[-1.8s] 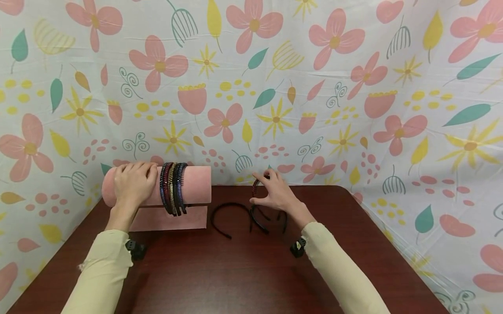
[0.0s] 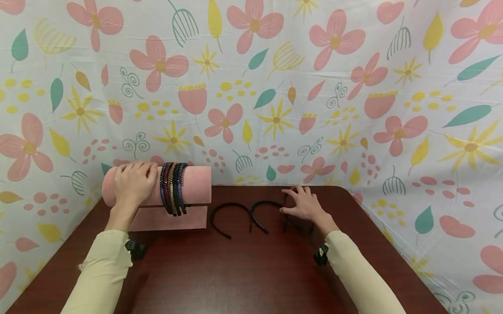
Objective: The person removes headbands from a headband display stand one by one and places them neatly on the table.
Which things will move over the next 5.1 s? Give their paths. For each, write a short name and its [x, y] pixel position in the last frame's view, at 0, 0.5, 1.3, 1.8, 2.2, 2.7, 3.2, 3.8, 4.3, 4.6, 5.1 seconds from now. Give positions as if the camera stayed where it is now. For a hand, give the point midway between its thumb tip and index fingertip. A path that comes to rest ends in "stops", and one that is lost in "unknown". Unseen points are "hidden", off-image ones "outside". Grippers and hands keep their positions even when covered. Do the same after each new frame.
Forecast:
dark brown beaded headband: [299, 208] [302, 211] [304, 213] stops
right hand: [290, 199] [294, 199] [296, 204] [296, 204] [295, 200] [285, 193] [276, 191] [263, 189] [248, 192] [238, 194] [225, 196]

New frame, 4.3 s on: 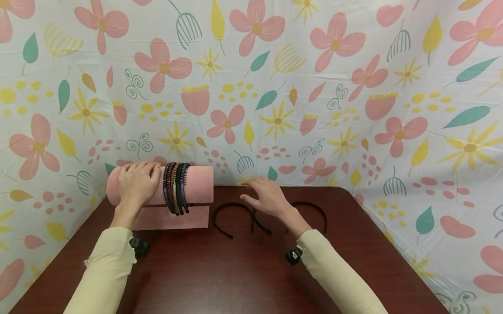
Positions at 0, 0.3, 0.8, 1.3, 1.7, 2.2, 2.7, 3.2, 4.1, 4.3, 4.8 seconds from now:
blue beaded headband: [183, 186] [183, 186] [183, 186] [183, 186] [183, 186] [183, 186] [183, 186] [184, 186] [198, 184] [202, 184] [210, 183]
right hand: [249, 191] [240, 193] [227, 196] [215, 201] [207, 208] [199, 213] [195, 211] [194, 210] [211, 206] [215, 204] [227, 202]

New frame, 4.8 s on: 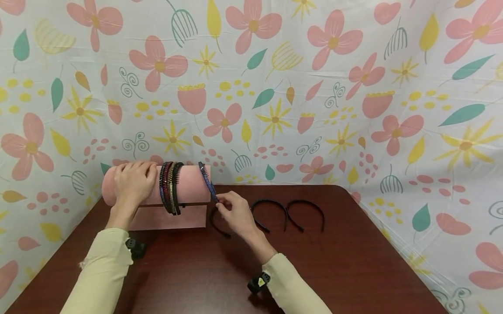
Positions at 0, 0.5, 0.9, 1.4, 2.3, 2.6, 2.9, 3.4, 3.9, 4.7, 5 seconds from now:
blue beaded headband: [207, 182] [236, 176] [249, 173] [267, 173] [290, 177] [299, 181] [308, 186] [323, 193] [329, 198] [335, 208] [336, 209]
right hand: [224, 202] [245, 191] [256, 188] [273, 186] [297, 189] [307, 193] [316, 197] [329, 205] [335, 210] [340, 218] [341, 219]

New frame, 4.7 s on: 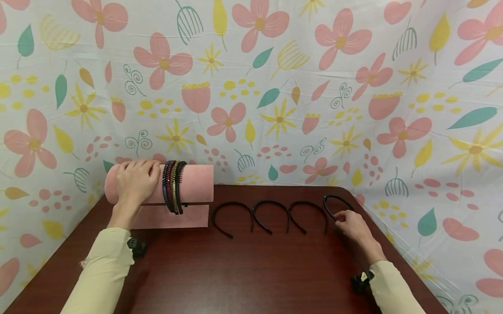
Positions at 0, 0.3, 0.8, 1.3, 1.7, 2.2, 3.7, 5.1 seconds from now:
right hand: [343, 220] [344, 222] [339, 218] [322, 208] [313, 204] [301, 197] [271, 166] [220, 167]

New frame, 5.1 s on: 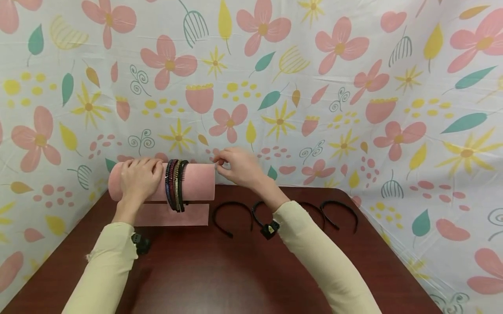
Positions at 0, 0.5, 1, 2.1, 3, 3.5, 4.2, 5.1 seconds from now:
dark green beaded headband: [181, 183] [181, 183] [181, 183] [184, 182] [199, 184] [200, 183] [209, 184] [222, 194]
right hand: [223, 166] [206, 173] [195, 173] [189, 179] [202, 178] [202, 179] [211, 179] [222, 188]

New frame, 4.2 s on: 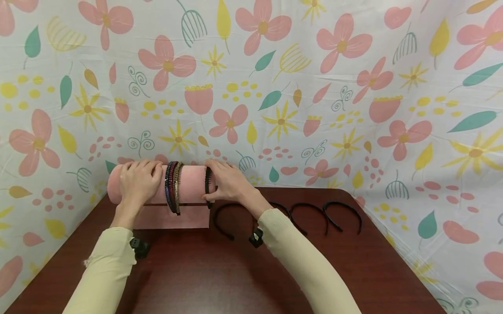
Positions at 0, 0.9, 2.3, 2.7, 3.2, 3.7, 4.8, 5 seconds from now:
dark green beaded headband: [209, 186] [222, 196] [235, 227] [240, 239] [241, 245] [243, 255] stops
right hand: [211, 181] [221, 190] [228, 222] [230, 233] [230, 238] [230, 249] stops

